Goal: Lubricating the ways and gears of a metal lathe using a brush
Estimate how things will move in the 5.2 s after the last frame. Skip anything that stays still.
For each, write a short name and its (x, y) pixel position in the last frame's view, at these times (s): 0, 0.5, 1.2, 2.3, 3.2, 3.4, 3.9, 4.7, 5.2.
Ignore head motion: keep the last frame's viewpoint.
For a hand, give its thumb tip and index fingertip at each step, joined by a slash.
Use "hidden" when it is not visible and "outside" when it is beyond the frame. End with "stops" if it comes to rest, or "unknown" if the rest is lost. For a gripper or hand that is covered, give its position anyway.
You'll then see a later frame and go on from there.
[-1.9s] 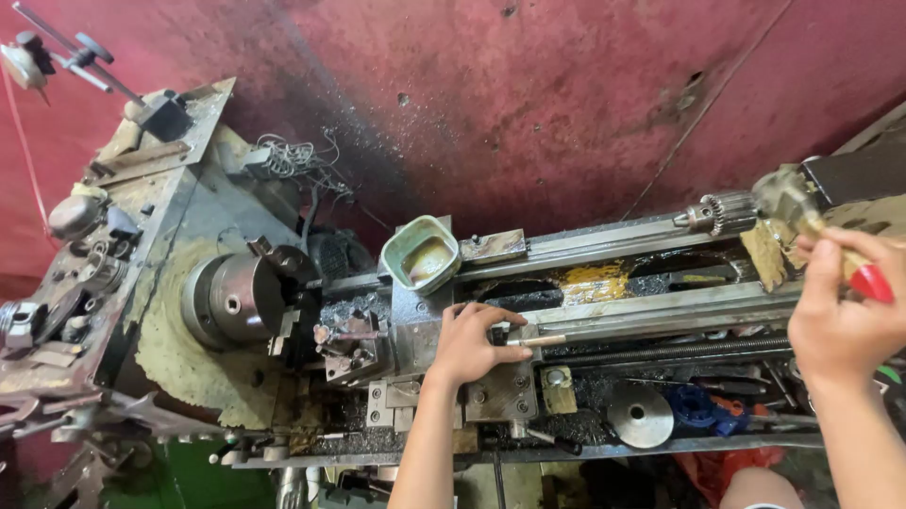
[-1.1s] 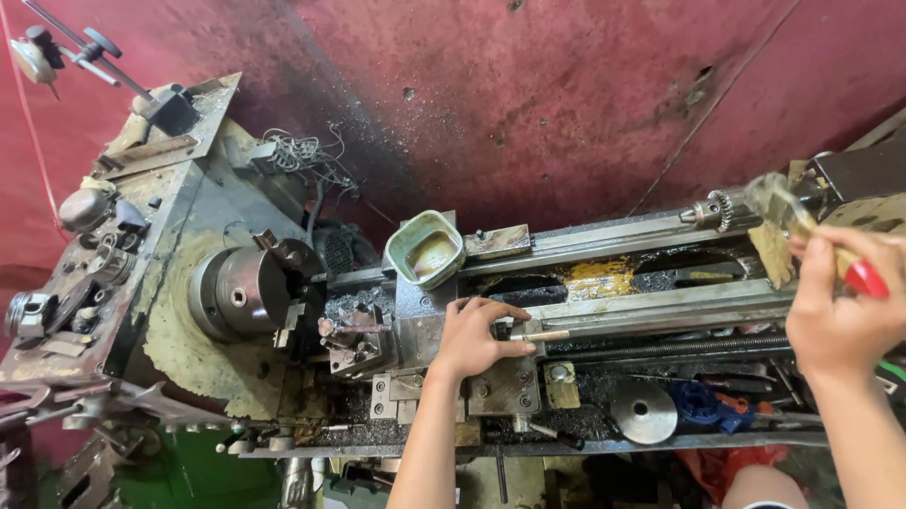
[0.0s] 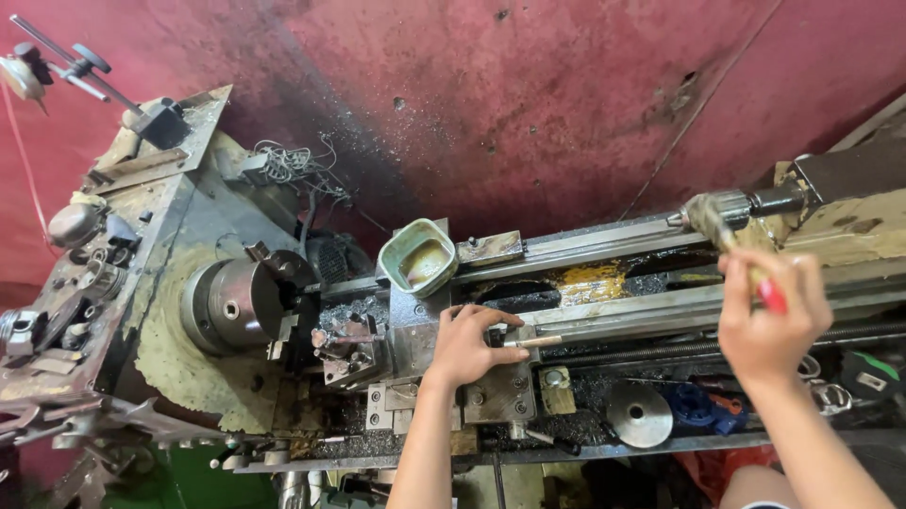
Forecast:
wooden paintbrush with red tip: (735, 250) (736, 271) (726, 291) (719, 276) (692, 297) (656, 323) (579, 331) (811, 217) (798, 266)
right hand: (737, 255)/(742, 253) (743, 263)/(742, 262) (731, 291)/(732, 287) (728, 266)/(725, 270) (696, 295)/(695, 294) (652, 329)/(653, 318) (585, 336)/(578, 332) (818, 217)/(816, 216) (811, 266)/(801, 259)

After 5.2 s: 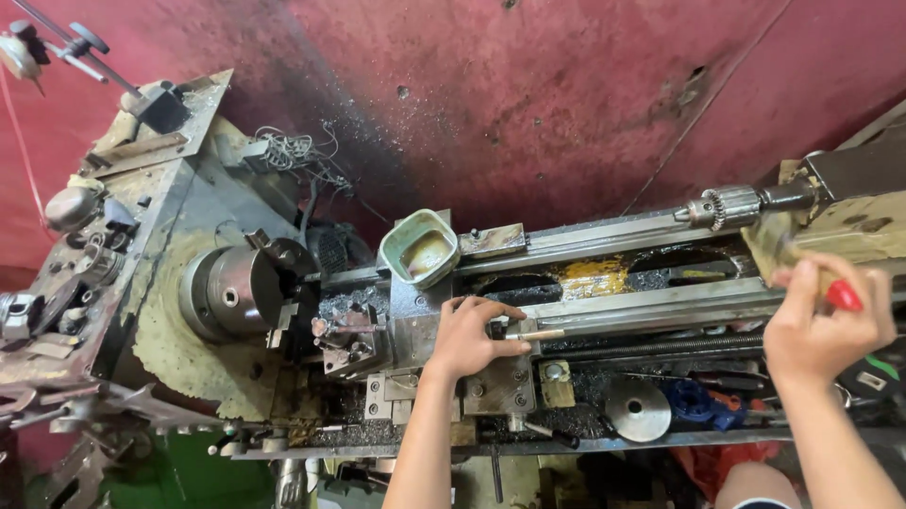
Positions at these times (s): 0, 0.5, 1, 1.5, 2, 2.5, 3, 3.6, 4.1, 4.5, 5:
wooden paintbrush with red tip: (806, 264) (802, 251) (827, 206) (805, 260) (836, 184) (795, 268) (834, 202) (828, 232) (718, 269) (827, 233) (745, 245)
right hand: (818, 264)/(808, 257) (812, 253)/(807, 253) (841, 205)/(829, 201) (815, 251)/(816, 251) (847, 185)/(841, 180) (802, 255)/(802, 260) (849, 205)/(840, 200) (852, 215)/(853, 215) (719, 264)/(716, 265) (841, 231)/(840, 228) (751, 237)/(749, 245)

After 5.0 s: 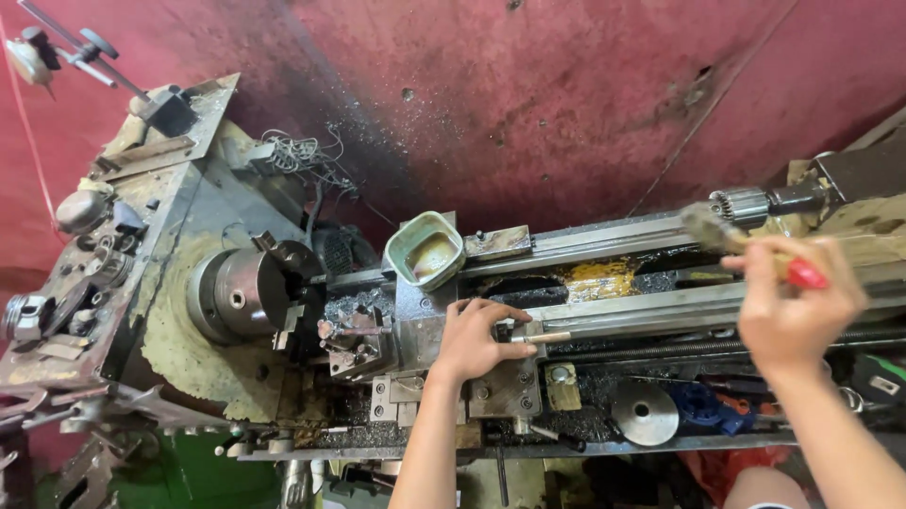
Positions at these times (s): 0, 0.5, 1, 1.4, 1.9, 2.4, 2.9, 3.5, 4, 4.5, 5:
wooden paintbrush with red tip: (753, 246) (743, 228) (802, 212) (746, 280) (776, 228) (748, 255) (758, 234) (706, 267) (714, 196) (707, 239) (710, 239)
right hand: (759, 238)/(757, 246) (743, 213)/(742, 227) (819, 208)/(806, 209) (749, 274)/(750, 280) (788, 218)/(778, 228) (751, 252)/(750, 255) (769, 216)/(760, 228) (705, 263)/(706, 264) (716, 178)/(720, 182) (704, 231)/(708, 237) (711, 233)/(709, 235)

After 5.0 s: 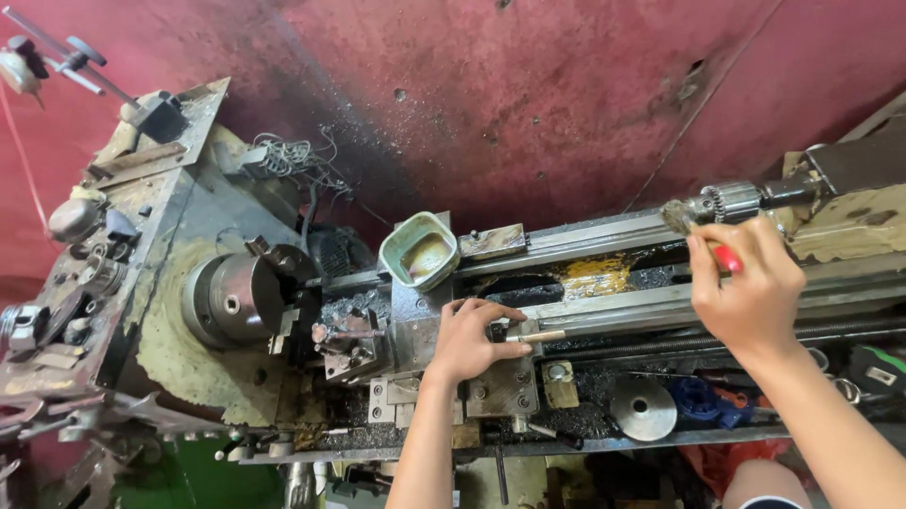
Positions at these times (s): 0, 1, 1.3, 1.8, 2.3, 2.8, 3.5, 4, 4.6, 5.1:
wooden paintbrush with red tip: (699, 236) (697, 262) (718, 255) (745, 233) (745, 266) (801, 205) (783, 266) (808, 202) (832, 218) (800, 255)
right hand: (701, 231)/(699, 232) (695, 250)/(705, 259) (714, 248)/(718, 255) (745, 227)/(747, 233) (747, 252)/(747, 260) (813, 198)/(809, 200) (795, 250)/(788, 259) (818, 200)/(813, 200) (851, 217)/(838, 220) (812, 237)/(802, 249)

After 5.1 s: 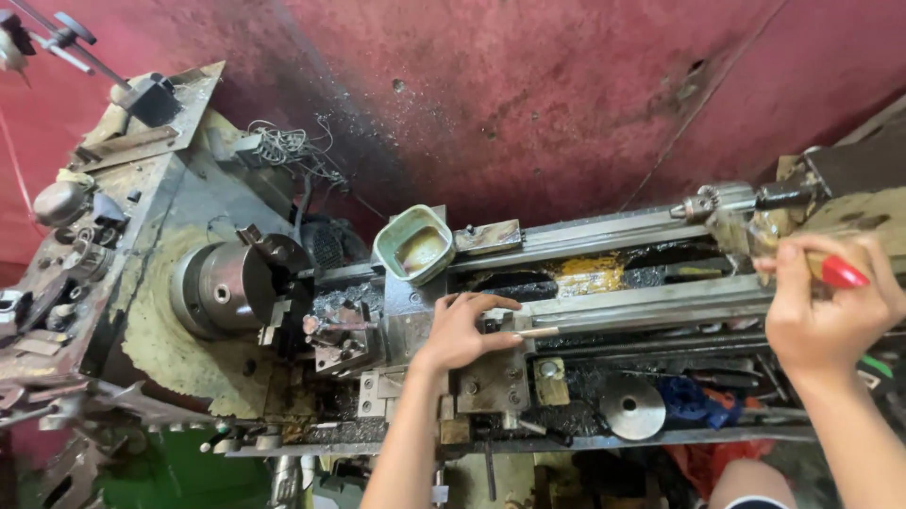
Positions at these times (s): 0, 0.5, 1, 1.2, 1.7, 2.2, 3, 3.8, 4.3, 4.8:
wooden paintbrush with red tip: (787, 252) (813, 238) (842, 239) (844, 231) (817, 205) (862, 210) (841, 188) (867, 211) stops
left hand: (522, 340)/(520, 311) (665, 239)/(628, 203) (718, 185)/(674, 201) (722, 205)/(686, 189) (715, 225)/(695, 187) (650, 276)/(631, 224) (564, 288)/(548, 263) (723, 203)/(690, 196) (722, 211)/(690, 190) (728, 208)/(693, 188)
right hand: (799, 234)/(789, 247) (827, 224)/(820, 232) (862, 228)/(849, 234) (862, 222)/(854, 226) (829, 193)/(820, 200) (882, 204)/(883, 208) (859, 170)/(856, 175) (897, 204)/(893, 208) outside/(898, 206) outside/(904, 205)

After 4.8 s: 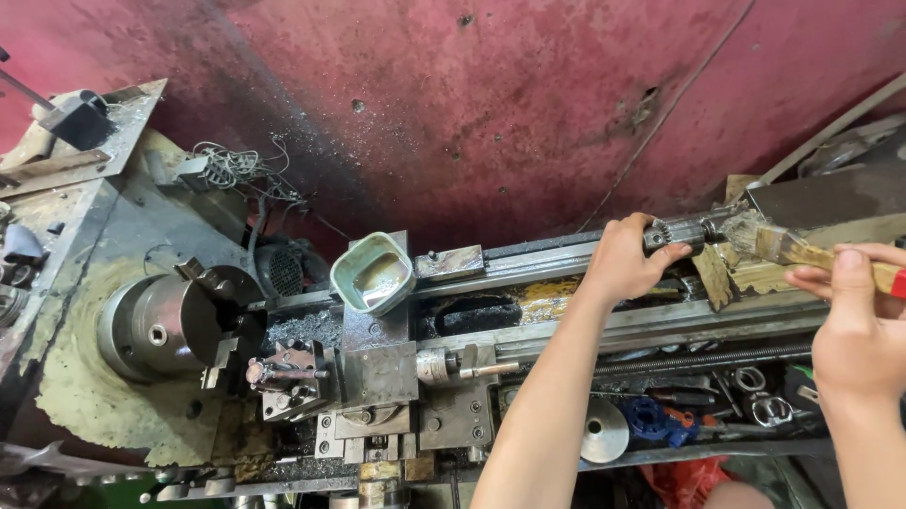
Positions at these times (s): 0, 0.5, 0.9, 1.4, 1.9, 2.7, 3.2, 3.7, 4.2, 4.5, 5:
wooden paintbrush with red tip: (818, 256) (821, 259) (787, 254) (786, 251) (786, 248) (789, 248) (784, 245) (794, 256) (777, 272) (805, 272) (764, 269)
left hand: (686, 247)/(653, 223) (689, 240)/(654, 222) (683, 237)/(650, 250) (694, 252)/(658, 233) (698, 234)/(660, 214) (690, 276)/(673, 218) (690, 214)/(648, 227) (702, 246)/(659, 234) (678, 271)/(669, 214) (683, 265)/(659, 230) (693, 274)/(674, 217)
right hand: (854, 254)/(847, 254) (855, 253)/(848, 254) (798, 249)/(795, 252) (794, 246)/(793, 247) (796, 243)/(792, 245) (797, 240)/(792, 243) (791, 236)/(788, 238) (806, 248)/(801, 249) (790, 263)/(786, 266) (817, 265)/(813, 265) (778, 258)/(775, 264)

